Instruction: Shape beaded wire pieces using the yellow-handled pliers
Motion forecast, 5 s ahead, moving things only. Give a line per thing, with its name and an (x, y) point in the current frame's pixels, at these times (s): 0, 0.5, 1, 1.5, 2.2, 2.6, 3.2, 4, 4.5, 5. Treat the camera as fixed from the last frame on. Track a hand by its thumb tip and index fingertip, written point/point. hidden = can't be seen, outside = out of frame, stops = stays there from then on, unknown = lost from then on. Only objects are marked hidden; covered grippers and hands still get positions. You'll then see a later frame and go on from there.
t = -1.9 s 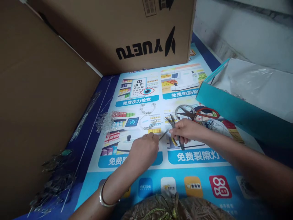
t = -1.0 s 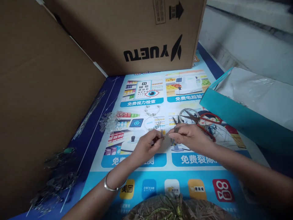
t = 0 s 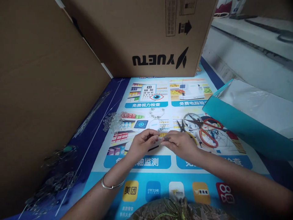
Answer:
bundle of thin metal wires: (160, 140) (168, 139) (168, 143) (167, 144) (167, 145) (168, 144) (165, 144) (165, 145) (164, 147) (165, 144)
left hand: (156, 136)/(158, 135) (165, 147)/(171, 139) (167, 147)/(164, 152) (168, 148)/(170, 148) stops
right hand: (162, 143)/(162, 144) (166, 139)/(166, 144) (163, 148)/(163, 149) (165, 147)/(163, 147) (165, 148)/(163, 146) (165, 146)/(163, 145) (166, 145)/(163, 144) (167, 148)/(163, 135) (169, 150)/(162, 140) (171, 149)/(163, 139)

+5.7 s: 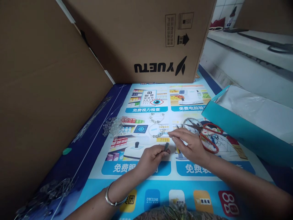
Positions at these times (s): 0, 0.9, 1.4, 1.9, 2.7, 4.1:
bundle of thin metal wires: (166, 148) (160, 156) (158, 176) (160, 178) (163, 177) (157, 182)
beaded wire loop: (157, 131) (157, 131) (157, 131) (157, 131) (157, 131) (163, 127)
left hand: (167, 152)/(169, 154) (158, 161)/(158, 165) (150, 184)/(155, 181) (154, 190)/(159, 182) (156, 183)/(157, 183) (156, 124)/(158, 127)
right hand: (176, 140)/(168, 135) (169, 154)/(165, 153) (167, 182)/(167, 180) (167, 187)/(169, 185) (172, 178)/(174, 179) (170, 123)/(169, 126)

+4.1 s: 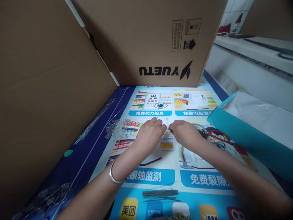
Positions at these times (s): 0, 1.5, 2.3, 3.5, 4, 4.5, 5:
beaded wire loop: (166, 133) (167, 134) (167, 132) (164, 131) (164, 131) (164, 132) (160, 133)
left hand: (160, 129)/(162, 132) (161, 134)/(164, 135) (161, 131)/(164, 132) (166, 122)/(166, 121) (167, 122)/(166, 121) (167, 122)/(166, 122) (161, 121)/(161, 120)
right hand: (174, 129)/(173, 131) (175, 133)/(172, 134) (173, 129)/(172, 132) (170, 119)/(168, 119) (169, 120)/(169, 120) (169, 121)/(168, 120) (170, 121)/(171, 117)

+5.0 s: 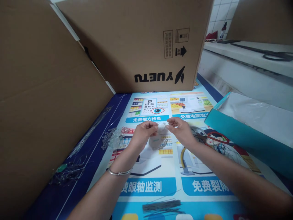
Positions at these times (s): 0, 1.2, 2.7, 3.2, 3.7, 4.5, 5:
beaded wire loop: (158, 139) (156, 143) (163, 140) (167, 140) (167, 140) (162, 140) (162, 140)
left hand: (159, 127)/(158, 126) (155, 138)/(158, 140) (157, 143)/(160, 146) (157, 140)/(162, 141) (158, 139)/(162, 139) (163, 131)/(163, 131) (164, 132)/(163, 132)
right hand: (167, 126)/(168, 122) (169, 163)/(173, 165) (175, 143)/(174, 147) (174, 138)/(174, 141) (173, 137)/(171, 139) (167, 134)/(168, 132) (167, 132)/(169, 132)

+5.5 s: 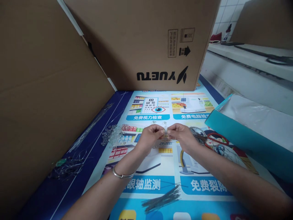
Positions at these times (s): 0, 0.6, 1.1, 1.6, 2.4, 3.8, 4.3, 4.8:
yellow-handled pliers: (183, 156) (183, 156) (187, 148) (188, 143) (174, 133) stops
beaded wire loop: (163, 139) (159, 140) (157, 139) (157, 141) stops
left hand: (166, 131)/(165, 131) (157, 125)/(155, 126) (155, 122)/(154, 123) (157, 123)/(156, 123) (158, 122)/(158, 126) (163, 126)/(162, 130) stops
right hand: (168, 131)/(169, 131) (190, 137)/(195, 140) (186, 162)/(189, 147) (192, 155)/(189, 139) (178, 136)/(175, 130) (184, 134)/(177, 131) stops

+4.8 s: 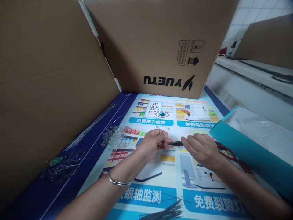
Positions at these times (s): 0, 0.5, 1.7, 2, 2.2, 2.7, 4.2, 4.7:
yellow-handled pliers: (181, 144) (181, 144) (186, 152) (186, 152) (187, 151) (188, 150) (178, 148) (178, 149)
left hand: (169, 132)/(167, 136) (168, 132)/(167, 135) (172, 137)/(170, 139) (172, 138)/(170, 140) (170, 136)/(172, 141) (166, 133)/(169, 140) (169, 136)/(169, 142) (170, 137)/(170, 143)
right hand: (188, 144)/(182, 140) (187, 145)/(183, 142) (185, 155)/(191, 159) (185, 155)/(192, 161) (185, 154)/(189, 157) (186, 153)/(186, 151) (188, 150)/(178, 143) (188, 150)/(178, 144)

